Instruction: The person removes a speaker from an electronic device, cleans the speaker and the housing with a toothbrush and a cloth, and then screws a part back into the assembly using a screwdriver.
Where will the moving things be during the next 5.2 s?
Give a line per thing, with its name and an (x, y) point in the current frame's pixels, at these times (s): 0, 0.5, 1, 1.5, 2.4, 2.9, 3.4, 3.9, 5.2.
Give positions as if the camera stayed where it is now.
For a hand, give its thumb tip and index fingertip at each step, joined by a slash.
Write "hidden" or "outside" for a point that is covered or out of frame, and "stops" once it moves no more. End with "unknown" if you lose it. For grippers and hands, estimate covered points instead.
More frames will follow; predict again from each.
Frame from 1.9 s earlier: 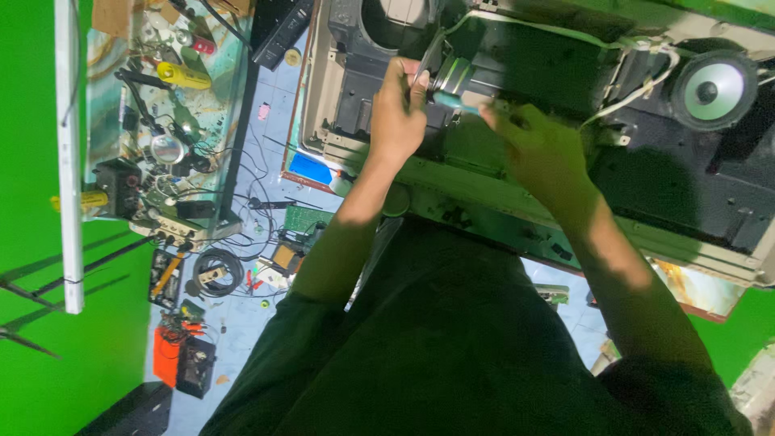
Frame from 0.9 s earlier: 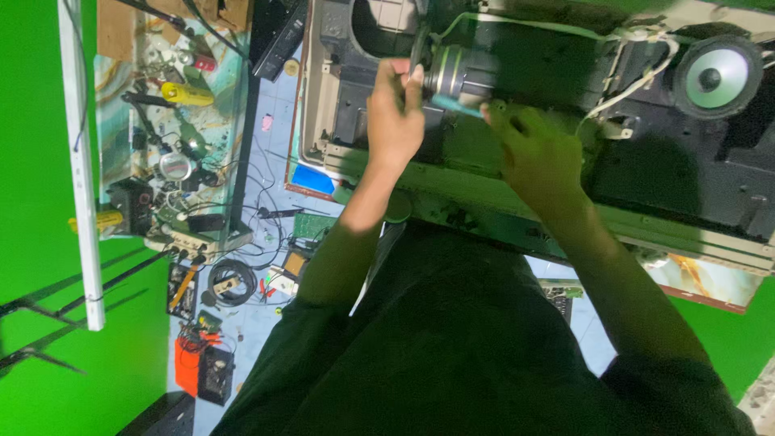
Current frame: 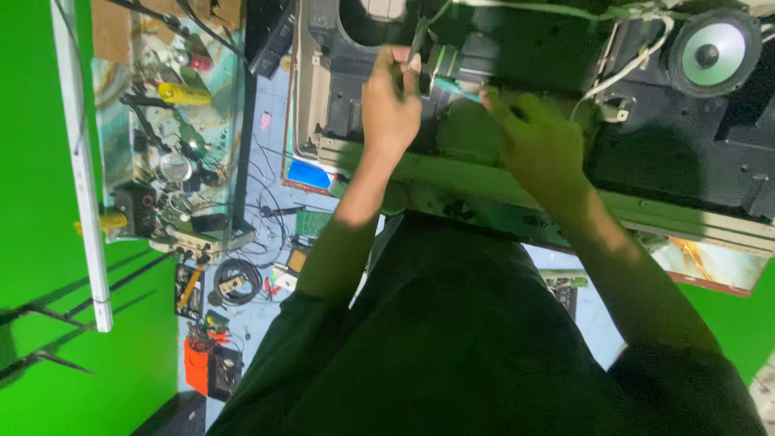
round speaker with silver magnet: (436, 63) (434, 67) (424, 65) (425, 69) (446, 43) (454, 53) (452, 45) (453, 42) (450, 58)
teal toothbrush: (472, 94) (487, 78) (484, 68) (474, 75) (463, 92) (469, 102) (479, 91) (487, 83) (475, 97)
left hand: (413, 60)/(409, 60) (411, 71)/(407, 67) (397, 82)/(398, 77) (397, 86)/(396, 79) (420, 45)/(422, 36) (441, 20)/(442, 14) (433, 12)/(432, 8) (430, 15)/outside (439, 24)/(436, 15)
right hand: (507, 125)/(484, 94) (497, 141)/(504, 90) (510, 100)/(499, 72) (499, 116)/(486, 76) (502, 114)/(476, 84) (511, 100)/(502, 73) (505, 105)/(495, 90) (517, 114)/(504, 79) (503, 104)/(494, 91)

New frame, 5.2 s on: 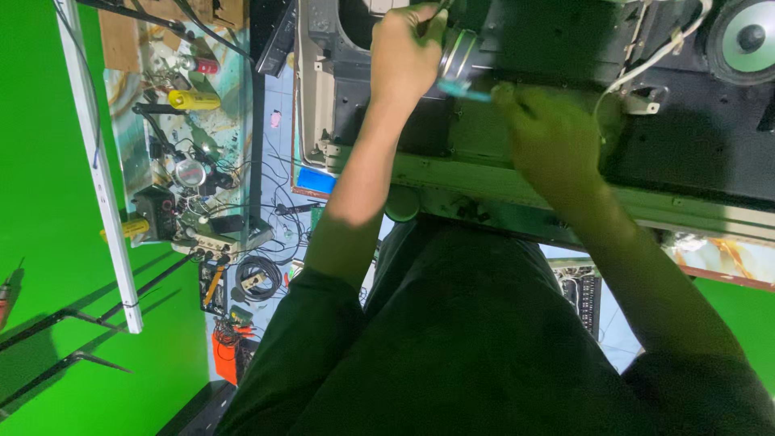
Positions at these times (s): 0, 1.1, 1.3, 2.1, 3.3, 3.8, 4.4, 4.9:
round speaker with silver magnet: (454, 53) (441, 53) (434, 68) (419, 63) (421, 64) (421, 59) (442, 43) (468, 30)
teal toothbrush: (482, 97) (498, 93) (503, 87) (489, 68) (481, 77) (482, 72) (479, 69) (510, 38)
left hand: (440, 18)/(437, 7) (406, 59)/(405, 38) (397, 79)/(402, 60) (387, 81)/(390, 72) (388, 76)/(393, 73) (387, 75)/(393, 73) (406, 56)/(413, 47) (450, 14)/outside
right hand: (512, 103)/(501, 91) (522, 122)/(512, 85) (524, 115)/(514, 83) (508, 102)/(497, 69) (509, 126)/(496, 73) (501, 125)/(490, 70) (508, 121)/(490, 68) (541, 101)/(527, 37)

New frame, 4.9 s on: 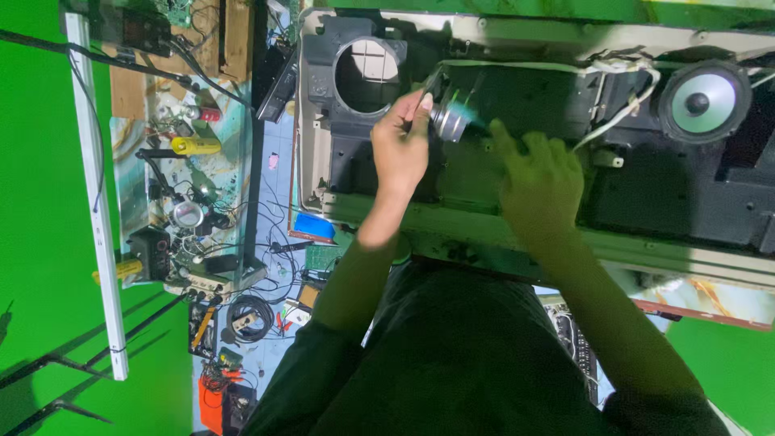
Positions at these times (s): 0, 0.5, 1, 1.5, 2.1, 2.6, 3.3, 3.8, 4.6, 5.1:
teal toothbrush: (481, 124) (471, 131) (448, 133) (442, 127) (473, 150) (460, 159) (457, 115) (478, 101) (510, 106) (484, 99)
left hand: (428, 102)/(427, 89) (426, 98)/(420, 92) (411, 105)/(412, 99) (408, 107)/(410, 102) (405, 103)/(406, 94) (423, 111)/(417, 99) (417, 115)/(419, 102) (415, 111)/(419, 100) (403, 115)/(405, 104) (409, 119)/(413, 110)
right hand: (510, 175)/(494, 124) (485, 194)/(484, 140) (463, 177)/(452, 141) (465, 179)/(450, 131) (495, 181)/(487, 147) (480, 192)/(476, 155) (480, 111)/(472, 108) (502, 99)/(492, 92) (532, 118)/(535, 111) (482, 98)/(496, 98)

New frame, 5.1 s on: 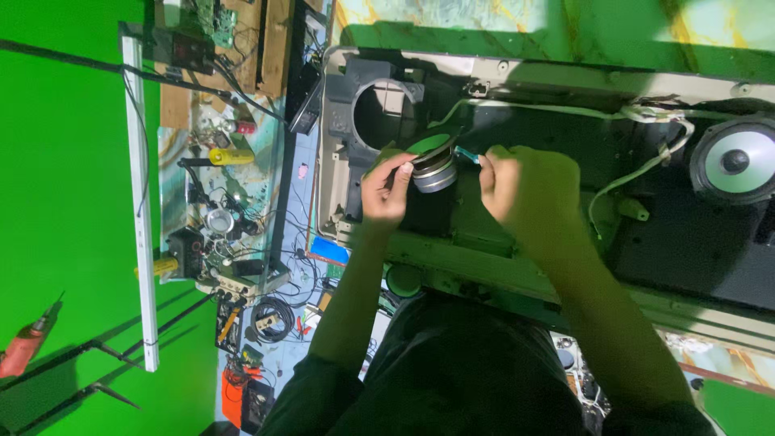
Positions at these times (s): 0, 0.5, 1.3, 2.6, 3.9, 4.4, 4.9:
round speaker with silver magnet: (432, 160) (436, 161) (439, 157) (441, 157) (476, 166) (473, 161) (472, 160)
teal toothbrush: (478, 160) (482, 164) (472, 225) (455, 214) (507, 172) (505, 171) (503, 155)
left hand: (408, 166)/(412, 157) (419, 159)/(425, 150) (417, 142)/(415, 139) (410, 153)/(409, 145) (452, 176)/(454, 153) (450, 164)/(451, 144) (448, 164)/(449, 143)
right hand: (475, 160)/(490, 159) (491, 173)/(500, 178) (479, 247)/(483, 243) (451, 218)/(450, 211) (506, 224)/(515, 184) (509, 231)/(514, 180) (502, 207)/(513, 161)

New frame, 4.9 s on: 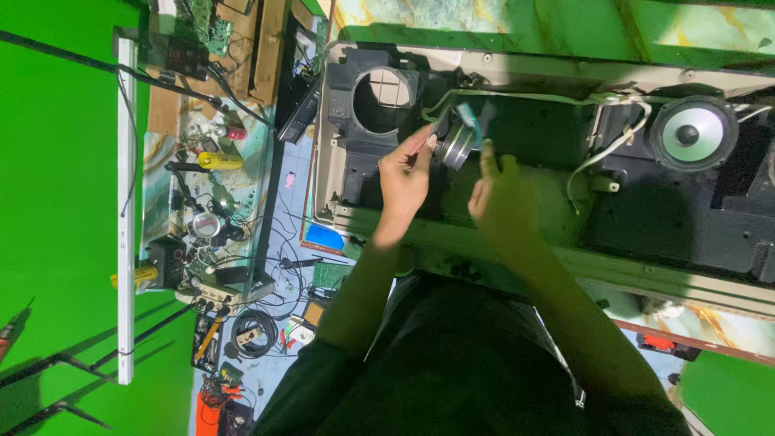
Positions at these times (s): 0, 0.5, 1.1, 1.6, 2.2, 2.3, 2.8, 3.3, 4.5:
round speaker with silver magnet: (452, 140) (450, 142) (449, 139) (471, 147) (458, 114) (456, 113) (490, 118) (501, 111) (519, 118)
teal toothbrush: (480, 136) (465, 140) (460, 136) (508, 168) (544, 194) (544, 199) (561, 209) (573, 215) (576, 207)
left hand: (429, 144)/(430, 126) (431, 146)/(431, 127) (432, 145)/(433, 126) (449, 148)/(456, 126) (434, 102)/(435, 91) (431, 100)/(430, 89) (480, 108)/(475, 93) (530, 123)/(523, 118) (430, 206)/(430, 200)
right hand: (481, 185)/(488, 140) (467, 187)/(474, 144) (462, 186)/(469, 148) (520, 188)/(519, 177) (555, 220)/(554, 198) (556, 222)/(555, 201) (575, 237)/(573, 214) (587, 246)/(586, 225) (589, 238)/(579, 221)

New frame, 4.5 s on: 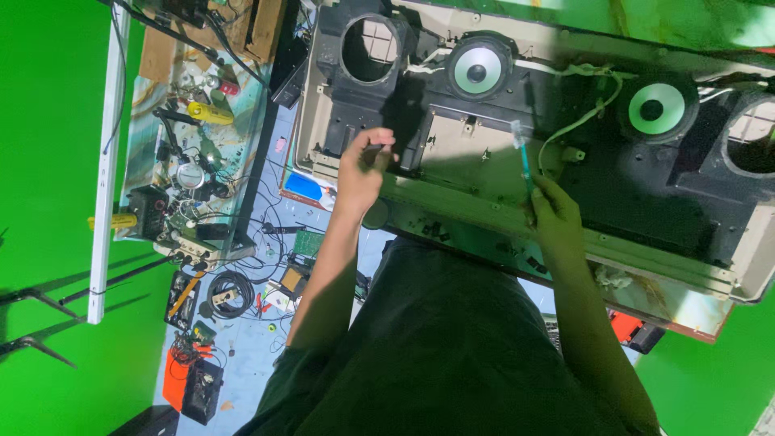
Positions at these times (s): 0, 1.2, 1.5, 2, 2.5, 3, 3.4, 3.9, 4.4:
teal toothbrush: (526, 163) (490, 203) (487, 219) (510, 255) (499, 226) (487, 218) (493, 245) stops
left hand: (387, 145)/(388, 141) (381, 156)/(381, 148) (375, 180)/(381, 169) (424, 270)/(426, 260) (458, 274)/(467, 254) (466, 277)/(474, 251) (452, 312)/(449, 301) (365, 296)/(363, 292) (272, 249)/(271, 244)
right hand: (535, 193)/(528, 178) (472, 232)/(467, 216) (470, 251)/(471, 240) (499, 309)/(509, 296) (501, 276)/(505, 269) (490, 266)/(493, 251) (488, 315)/(496, 306) (462, 324)/(464, 315) (363, 273)/(366, 270)

